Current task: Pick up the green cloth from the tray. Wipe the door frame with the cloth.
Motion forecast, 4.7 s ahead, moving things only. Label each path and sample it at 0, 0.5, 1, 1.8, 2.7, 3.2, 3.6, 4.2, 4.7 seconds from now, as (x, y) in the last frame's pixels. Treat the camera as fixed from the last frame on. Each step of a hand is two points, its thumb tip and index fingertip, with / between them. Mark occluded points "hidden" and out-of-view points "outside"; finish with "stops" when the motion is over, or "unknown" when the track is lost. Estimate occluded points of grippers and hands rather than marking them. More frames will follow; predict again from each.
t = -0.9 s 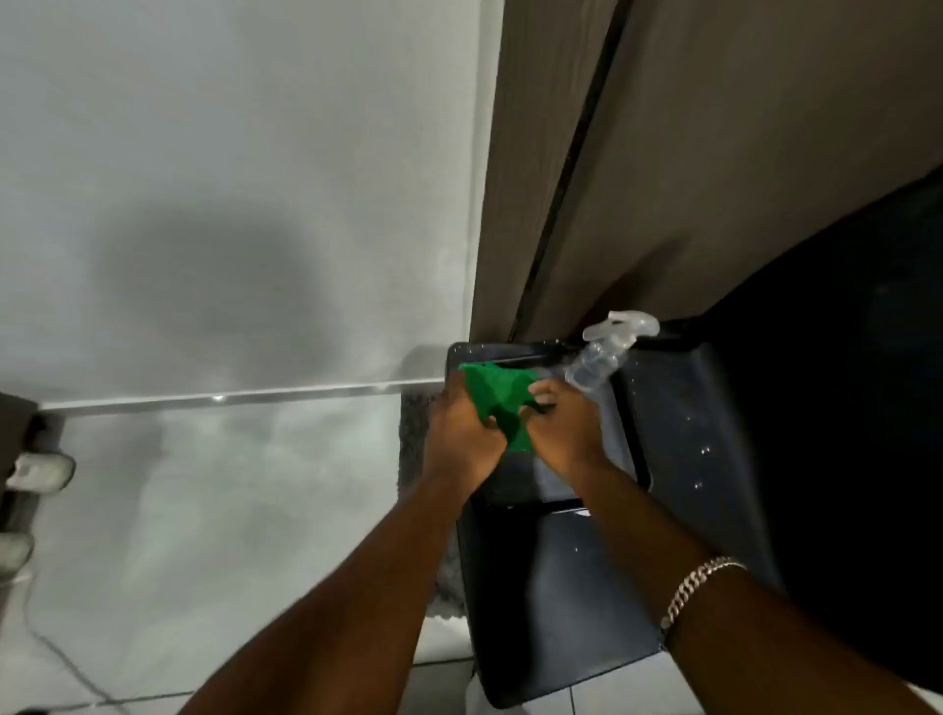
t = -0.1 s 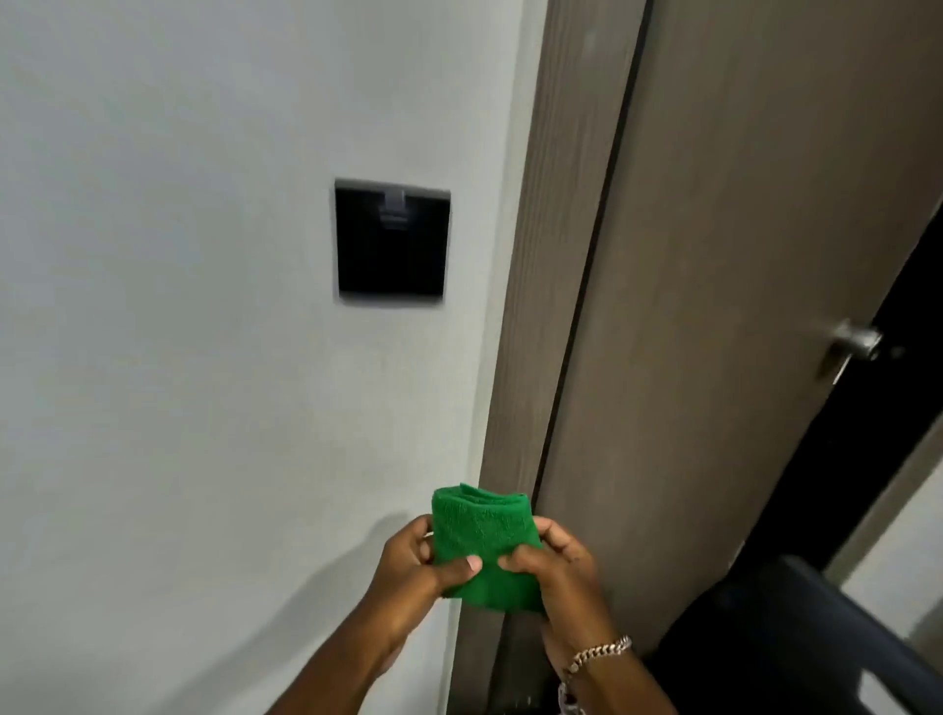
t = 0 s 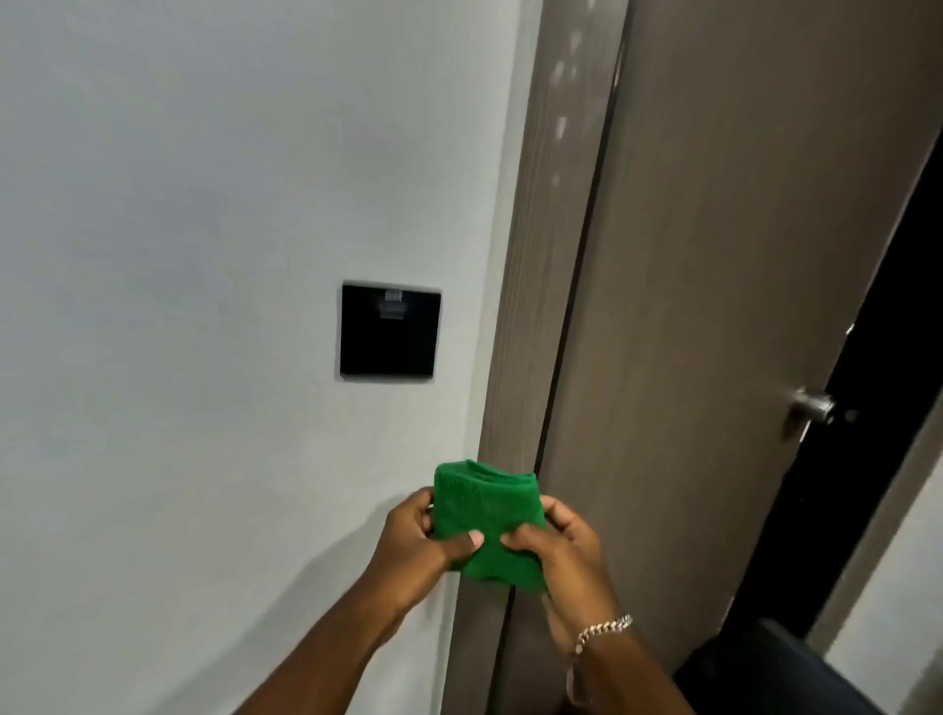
folded green cloth: (489, 523) (562, 186) (541, 173) (548, 169) (564, 98) (568, 106) (580, 78) (579, 24) outside
left hand: (477, 529)/(468, 489) (539, 186)/(520, 145) (499, 60)/outside (516, 12)/outside (511, 3)/outside (511, 3)/outside (510, 3)/outside outside outside
right hand: (507, 533)/(510, 501) (573, 209)/(610, 178) (505, 179)/(562, 136) (516, 190)/(572, 134) (522, 108)/(581, 61) (537, 111)/(594, 54) (535, 99)/(601, 44) (537, 46)/outside (562, 7)/outside

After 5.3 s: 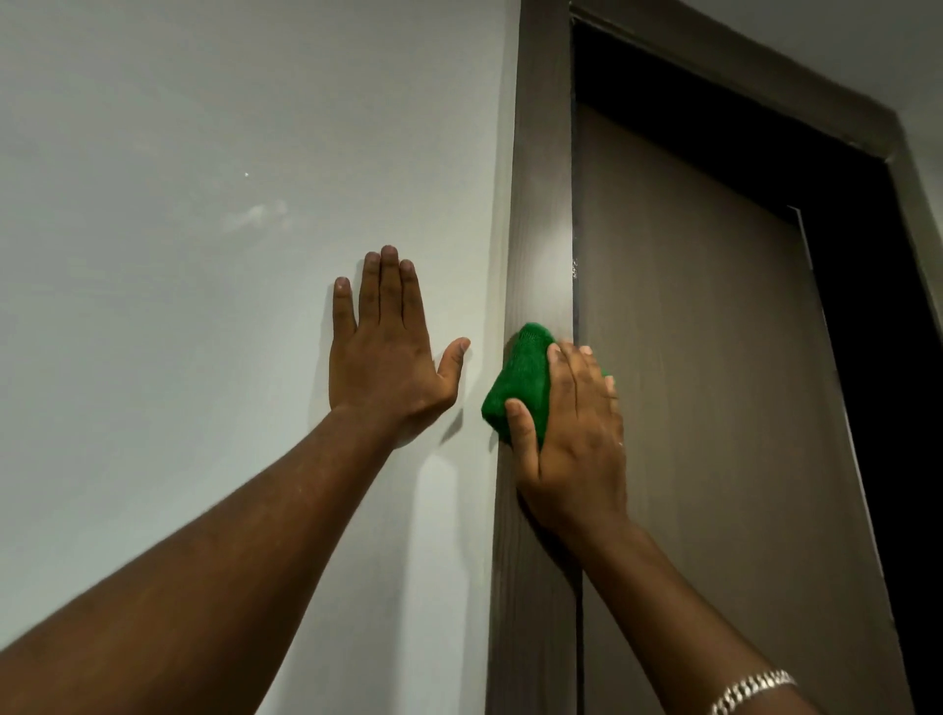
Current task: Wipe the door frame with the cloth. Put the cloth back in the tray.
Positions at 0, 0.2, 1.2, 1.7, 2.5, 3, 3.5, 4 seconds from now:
folded green cloth: (542, 392) (530, 381) (528, 459) (533, 471) (508, 572) (534, 661) outside hidden
left hand: (460, 335)/(396, 255) (459, 338)/(396, 256) (425, 424)/(370, 339) (415, 452)/(357, 367) (421, 514)/(392, 418) (493, 692)/(484, 649) outside unknown
right hand: (516, 400)/(555, 344) (495, 398)/(536, 338) (484, 487)/(528, 408) (481, 511)/(541, 433) (492, 607)/(511, 516) (532, 701)/(615, 602) outside unknown

